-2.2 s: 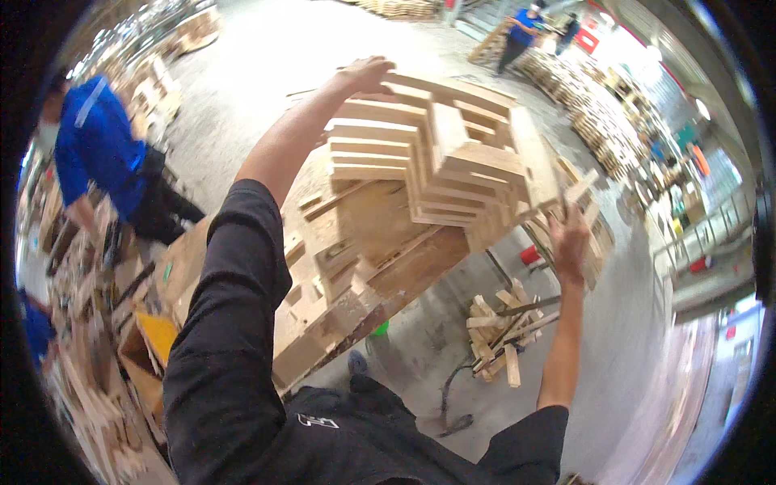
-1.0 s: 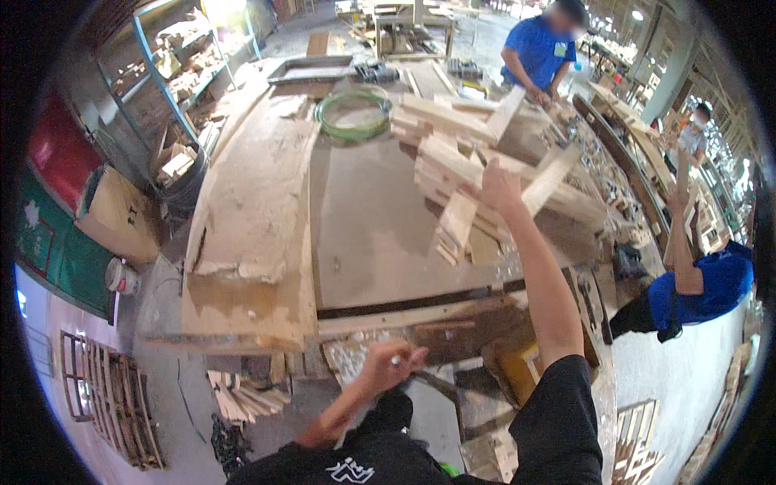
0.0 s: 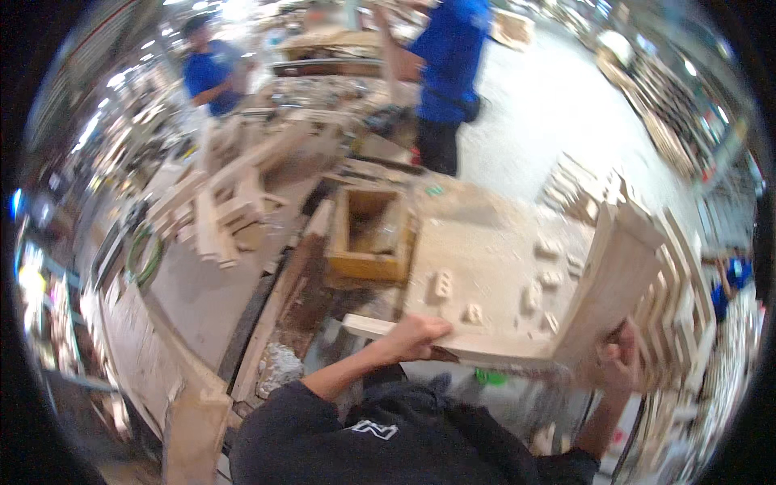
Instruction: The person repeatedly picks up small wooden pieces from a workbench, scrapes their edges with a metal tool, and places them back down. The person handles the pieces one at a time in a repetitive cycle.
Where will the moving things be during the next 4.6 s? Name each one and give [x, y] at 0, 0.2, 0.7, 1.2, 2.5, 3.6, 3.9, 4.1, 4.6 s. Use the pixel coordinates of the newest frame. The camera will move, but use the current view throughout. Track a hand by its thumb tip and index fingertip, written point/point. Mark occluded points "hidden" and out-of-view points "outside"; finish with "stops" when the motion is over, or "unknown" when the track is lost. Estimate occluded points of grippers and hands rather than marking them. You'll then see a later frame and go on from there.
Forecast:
metal scraper blade: hidden hidden [616, 367] [604, 390] [633, 362] [429, 333] [345, 343] [322, 339] [294, 365]
L-shaped wooden piece: [572, 339] [548, 379] [524, 343] [507, 328] [553, 344] [390, 306] [320, 324] [294, 336] [248, 383]
left hand: [452, 361]/[442, 337] [437, 371]/[445, 358] [469, 348]/[481, 324] [472, 347]/[485, 316] [410, 348]/[388, 319] [408, 362]/[401, 347] [358, 373]/[342, 357] [333, 381]/[319, 368] [286, 410]/[278, 406]
right hand: [605, 349]/[607, 311] [556, 374]/[583, 372] [583, 352]/[611, 360] [589, 372]/[586, 389] [587, 331]/[614, 338] [438, 350]/[443, 359] [361, 356]/[372, 362] [334, 353]/[346, 360] [294, 363]/[307, 376]

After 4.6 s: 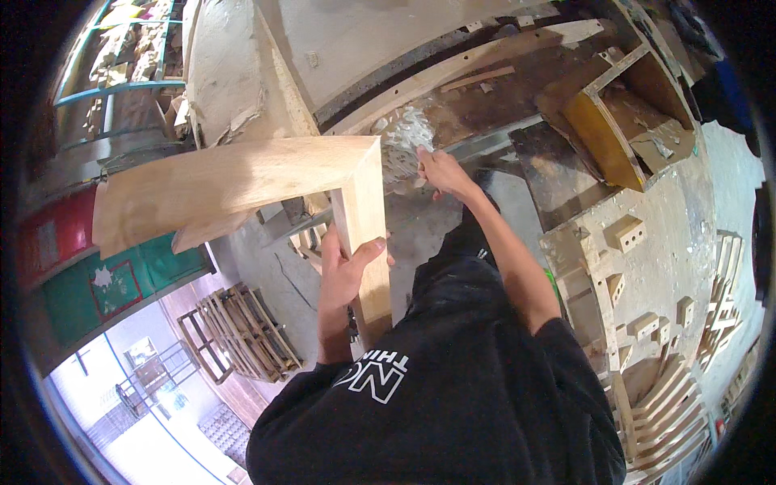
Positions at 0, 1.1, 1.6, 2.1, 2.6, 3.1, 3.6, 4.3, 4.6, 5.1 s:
metal scraper blade: [421, 152] [523, 238] [474, 273] [461, 294] [449, 184] [356, 195] [385, 185] [406, 192] [468, 204] [632, 478]
L-shaped wooden piece: [352, 167] [377, 168] [402, 171] [412, 173] [304, 256] [291, 297] [293, 291] [303, 287] [364, 272] [613, 400]
left hand: [381, 240]/[372, 219] [327, 238]/[414, 259] [329, 211]/[431, 216] [366, 233]/[436, 246] [309, 292]/[363, 300] [296, 327]/[343, 319] [300, 324]/[347, 320] [297, 326]/[355, 319] [325, 337]/[394, 304] [576, 402]/[622, 371]
right hand: [424, 151]/[425, 173] [528, 278]/[508, 284] [481, 322]/[459, 324] [483, 345]/[459, 337] [461, 203]/[459, 193] [376, 188]/[378, 190] [400, 202]/[399, 202] [415, 200]/[418, 207] [486, 226]/[479, 238] [614, 469]/[606, 463]

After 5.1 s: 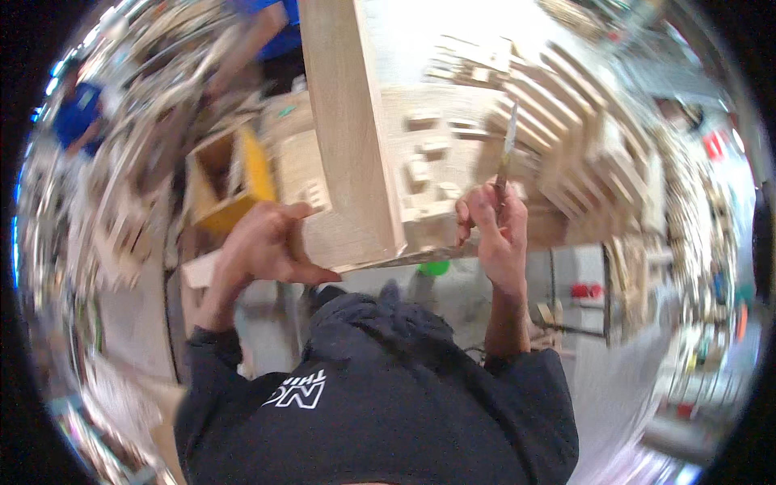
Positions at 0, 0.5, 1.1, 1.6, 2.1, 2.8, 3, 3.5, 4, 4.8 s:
metal scraper blade: [507, 148] [605, 306] [687, 194] [508, 117] [191, 126] hidden hidden hidden hidden [527, 222]
L-shaped wooden piece: [361, 230] [530, 268] [633, 161] [617, 123] hidden hidden hidden hidden hidden hidden
L-shaped wooden piece: hidden hidden hidden hidden [76, 188] [79, 243] [58, 241] [136, 59] [432, 258] [484, 203]
left hand: [331, 282]/[314, 230] [484, 225]/[497, 197] [553, 120]/[572, 95] [290, 159]/[281, 146] [183, 304]/[179, 309] [160, 313]/[149, 331] [159, 314]/[149, 333] [162, 162]/[127, 132] [377, 289]/[371, 271] [390, 248]/[389, 208]
right hand: [476, 194]/[477, 210] [600, 298]/[634, 307] [649, 208]/[680, 203] [655, 174]/[667, 152] [230, 148]/[197, 108] [87, 256]/[77, 233] [65, 246]/[58, 229] [157, 106]/[152, 60] [492, 258]/[523, 238] [475, 214]/[522, 206]

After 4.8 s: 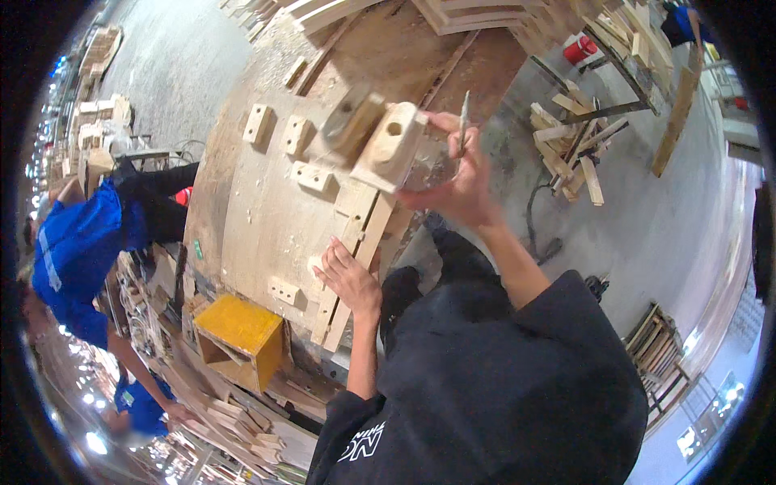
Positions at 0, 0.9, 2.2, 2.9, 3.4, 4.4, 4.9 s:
metal scraper blade: [462, 131] [443, 103] [197, 329] [291, 345] [264, 272] [265, 446] [259, 457]
L-shaped wooden piece: [388, 176] [366, 178] [285, 325] [257, 392] [261, 406] outside outside
left hand: [376, 254]/[333, 237] [369, 261]/[344, 245] [372, 315]/[343, 289] [322, 374]/[315, 360] [324, 389]/[317, 372] [328, 474]/[352, 469] [330, 480]/[357, 473]
right hand: [395, 193]/[435, 120] [372, 227]/[435, 138] [283, 377]/[278, 328] [313, 346]/[325, 334] [283, 283]/[298, 276] [237, 415]/[227, 453] [232, 431]/[225, 465]

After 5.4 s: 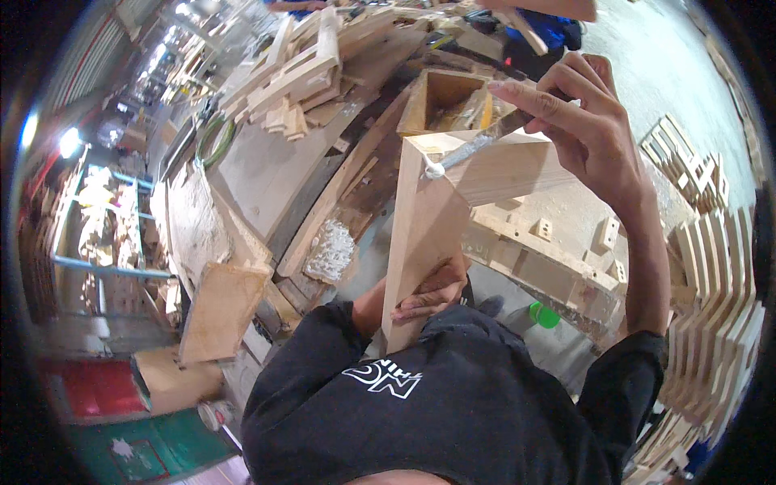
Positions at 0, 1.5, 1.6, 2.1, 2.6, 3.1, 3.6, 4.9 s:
metal scraper blade: [478, 142] [354, 215] [357, 208] [411, 39] [709, 350] hidden hidden hidden
L-shaped wooden piece: [434, 172] [324, 305] [329, 299] [439, 197] [675, 382] [675, 473] [729, 364] hidden
left hand: [422, 248]/[412, 282] [335, 347]/[365, 367] [340, 343]/[372, 360] [421, 248]/[436, 268] [555, 273]/[577, 284] unknown
right hand: [532, 116]/[495, 82] [358, 210]/[374, 206] [361, 199]/[380, 197] [424, 111]/[459, 124] [650, 441]/[669, 383] unknown

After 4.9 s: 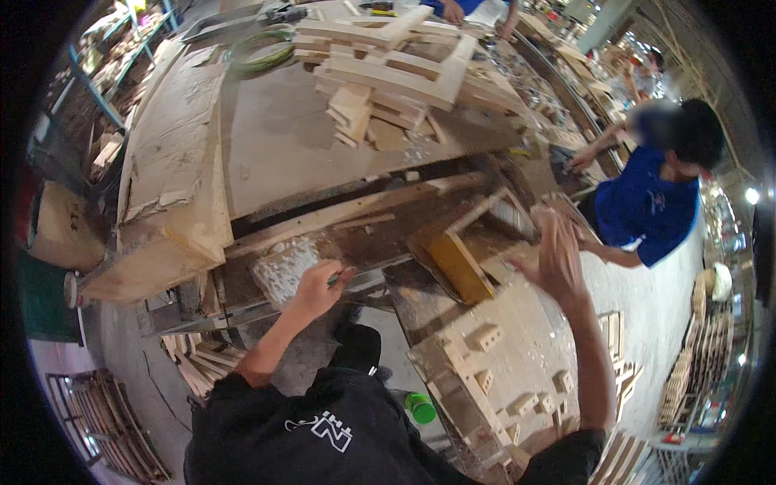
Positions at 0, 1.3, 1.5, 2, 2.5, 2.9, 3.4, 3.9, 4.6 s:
L-shaped wooden piece: [439, 87] [498, 468] [479, 460] [493, 432] [463, 385] [489, 420] [480, 439] [467, 383] [501, 453]
left hand: [354, 275]/[343, 277] [440, 409]/[456, 402] [436, 407]/[458, 401] [453, 402]/[492, 394] [452, 401]/[488, 399] [449, 395]/[472, 385] [451, 404]/[481, 388] [450, 400]/[482, 387] [426, 363]/[423, 333]
right hand: [505, 257]/[535, 214] outside [493, 478]/outside [517, 470]/outside [505, 481]/outside [532, 474]/outside [537, 476]/outside outside [533, 466]/outside

